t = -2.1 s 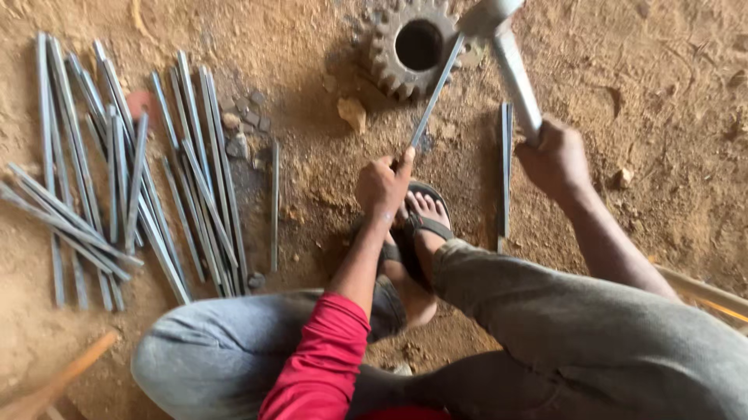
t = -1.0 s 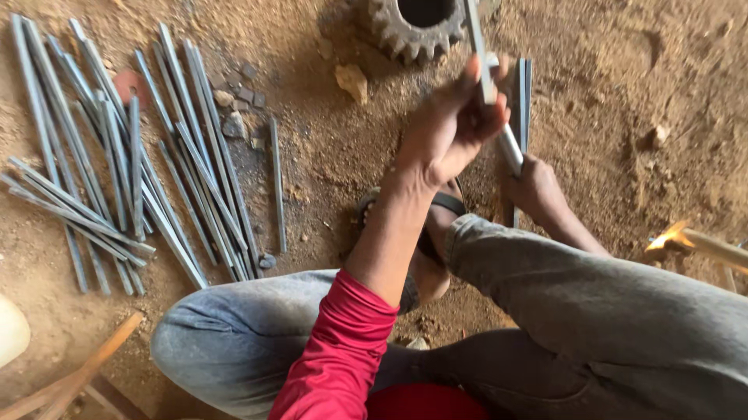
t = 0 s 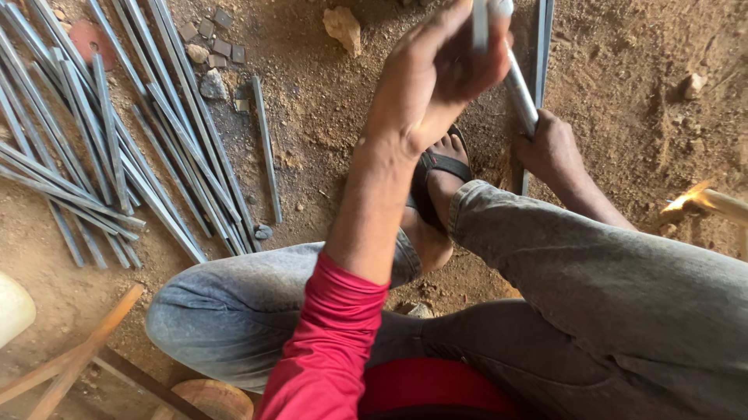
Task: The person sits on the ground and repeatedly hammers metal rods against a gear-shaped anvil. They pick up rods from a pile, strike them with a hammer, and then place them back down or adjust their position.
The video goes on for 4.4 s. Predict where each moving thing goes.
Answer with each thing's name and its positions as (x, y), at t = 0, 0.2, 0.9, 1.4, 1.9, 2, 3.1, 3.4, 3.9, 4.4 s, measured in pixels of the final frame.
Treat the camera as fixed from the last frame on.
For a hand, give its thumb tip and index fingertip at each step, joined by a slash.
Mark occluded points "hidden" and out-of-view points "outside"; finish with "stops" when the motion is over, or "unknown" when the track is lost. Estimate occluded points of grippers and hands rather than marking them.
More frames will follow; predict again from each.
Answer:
metal hammer: (517, 84) (505, 66) outside outside (518, 62) (503, 78) (507, 90) (507, 91) (507, 92) (502, 74)
square steel rod: (480, 21) (452, 34) outside (443, 1) outside outside outside outside outside outside
left hand: (455, 19)/(484, 23) (448, 79)/(452, 92) (430, 39)/(439, 57) (413, 82)/(423, 98) (419, 64)/(441, 78) (443, 27)/(473, 44) outside outside outside (405, 22)/(399, 32)
right hand: (520, 132)/(525, 129) (518, 138)/(521, 129) (612, 12)/(604, 16) outside (513, 144)/(520, 137) (511, 143)/(515, 132) (509, 143)/(516, 135) stops

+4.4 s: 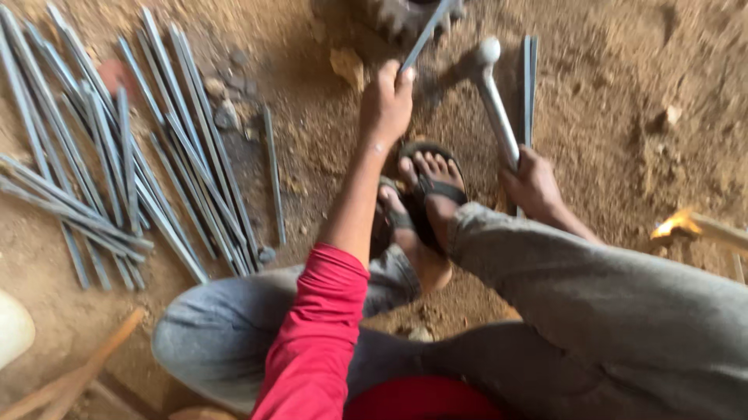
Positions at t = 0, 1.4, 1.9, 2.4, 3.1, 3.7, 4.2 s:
metal hammer: (496, 107) (501, 106) (502, 103) outside outside outside (504, 80)
square steel rod: (424, 37) outside (433, 29) (436, 20) (436, 18) (431, 15) outside
left hand: (410, 62)/(404, 70) outside (414, 89)/(427, 93) (413, 76)/(435, 91) (413, 71)/(425, 93) (411, 69)/(426, 91) (429, 63)/(446, 43)
right hand: (504, 171)/(510, 164) (506, 154)/(511, 160) (505, 166)/(507, 155) (654, 82)/(622, 89) (610, 16)/(589, 28) (585, 9)/(574, 33) (506, 137)/(503, 147)

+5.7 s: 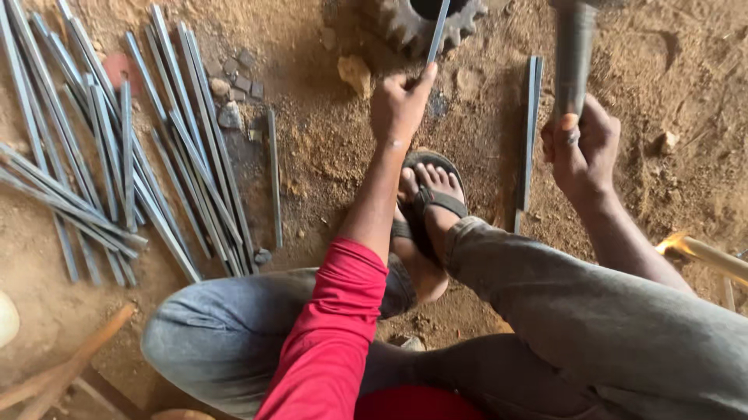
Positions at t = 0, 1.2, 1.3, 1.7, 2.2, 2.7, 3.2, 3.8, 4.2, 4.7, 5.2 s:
metal hammer: (573, 58) (505, 68) (505, 71) (509, 76) (510, 78) (512, 78) (504, 64) (484, 45) (543, 44) (530, 26) outside
square steel rod: (438, 33) (448, 36) (448, 39) (449, 48) (435, 44) (424, 41) (415, 38) (424, 22) (421, 44) (422, 44) (428, 40)
left hand: (433, 65)/(421, 100) (436, 33)/(450, 19) (429, 33)/(445, 24) (430, 34)/(450, 31) (433, 36)/(449, 31) (433, 36)/(458, 39) (409, 71)/(418, 76) (419, 30)/(411, 68) (403, 93)/(398, 124) (401, 110)/(393, 143) (401, 116)/(392, 145)
right hand: (566, 124)/(555, 127) (509, 110)/(509, 128) (508, 110)/(509, 127) (512, 109)/(515, 128) (513, 109)/(516, 127) (513, 109)/(516, 126) (519, 118)/(513, 125) (498, 104)/(502, 110) (537, 98)/(533, 110) (528, 76)/(520, 85) (539, 39)/(535, 71)

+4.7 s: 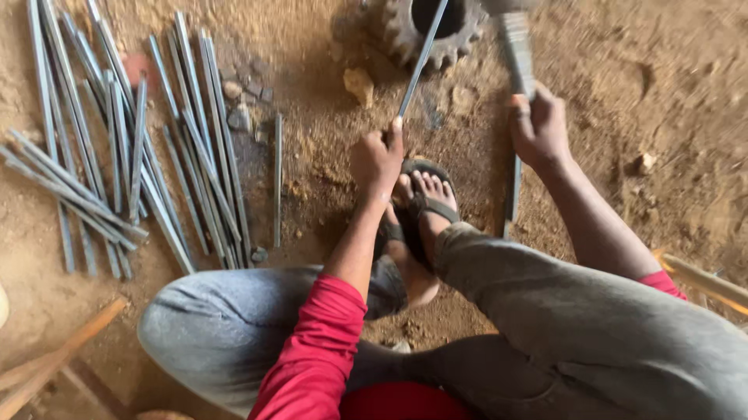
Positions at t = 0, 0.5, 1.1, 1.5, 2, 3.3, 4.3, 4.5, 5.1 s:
metal hammer: (517, 49) (525, 23) (537, 58) (519, 62) (504, 68) (491, 64) (488, 87) (486, 92) (488, 110)
square steel rod: (421, 61) (426, 58) (486, 158) stops
square steel rod: (277, 180) (277, 180) (277, 180) (278, 169) (305, 138) (416, 106) (442, 44) (453, 24) hidden
left hand: (399, 119)/(391, 150) (399, 125)/(389, 151) (498, 213)/(488, 213) (289, 192)/(265, 185) (317, 162)/(321, 161) (400, 140)/(408, 156) (433, 75)/(441, 89) (436, 71)/(457, 56) (447, 53)/(459, 50)
right hand: (514, 92)/(508, 100) (525, 61)/(521, 90) (541, 96)/(539, 117) (523, 107)/(535, 122) (514, 127)/(520, 134) (511, 126)/(505, 130) (493, 139)/(495, 156) (490, 142)/(492, 149) (488, 142)/(491, 156)

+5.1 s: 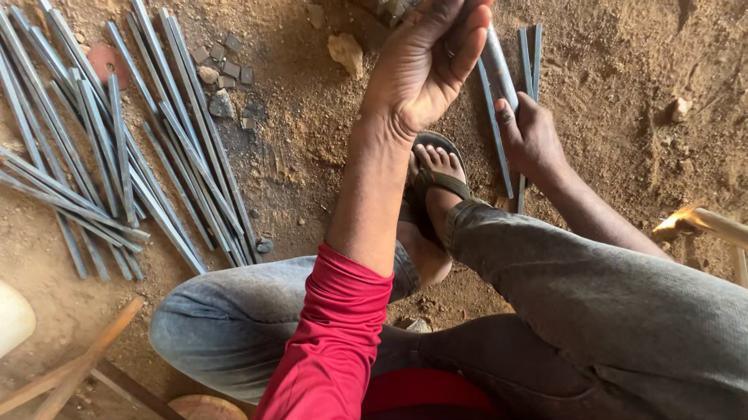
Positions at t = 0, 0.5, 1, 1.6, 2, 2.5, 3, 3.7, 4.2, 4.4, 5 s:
metal hammer: (498, 64) (500, 59) (600, 31) outside (534, 8) (503, 31) (508, 49) (563, 17) outside outside (502, 24)
square steel rod: hidden hidden (424, 4) outside (421, 3) outside (428, 10) (417, 31) (417, 20) (421, 24) outside
left hand: (447, 1)/outside (438, 13)/(447, 10) (417, 23)/(425, 42) (404, 60)/(417, 76) (402, 62)/(414, 80) outside outside/(447, 4) (409, 77)/(406, 91) (407, 88)/(408, 106) (409, 101)/(411, 126) (437, 15)/(459, 16)
right hand: (500, 103)/(503, 117) (511, 109)/(506, 127) (572, 101)/(566, 95) (575, 27)/(569, 39) (539, 74)/(535, 91) (508, 85)/(514, 91) (507, 85)/(521, 95) (548, 83)/(548, 80) (561, 15)/(558, 30) (534, 20)/(541, 36) (508, 86)/(514, 102)

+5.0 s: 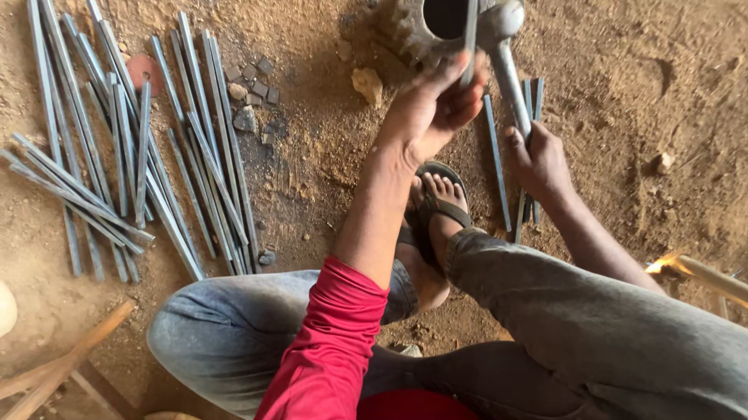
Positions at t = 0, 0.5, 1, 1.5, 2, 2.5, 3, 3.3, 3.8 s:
metal hammer: (508, 76) (515, 98) (513, 97) (515, 98) (519, 87) (519, 57) (515, 82) (518, 88) (523, 101)
square steel rod: (470, 35) hidden hidden hidden (449, 31) (454, 20) (449, 62) (474, 55) hidden
left hand: (458, 64)/(476, 66) (459, 54)/(479, 42) (457, 53)/(468, 53) (462, 55)/(472, 62) (438, 55)/(411, 54) (442, 48)/(419, 55) (436, 96)/(440, 90) (457, 68)/(473, 38) (467, 54)/(485, 43)
right hand: (511, 129)/(516, 144) (507, 130)/(515, 144) (509, 131)/(517, 143) (507, 130)/(517, 143) (520, 145)/(523, 149) (524, 109)/(520, 119) (516, 132)/(516, 145) stops

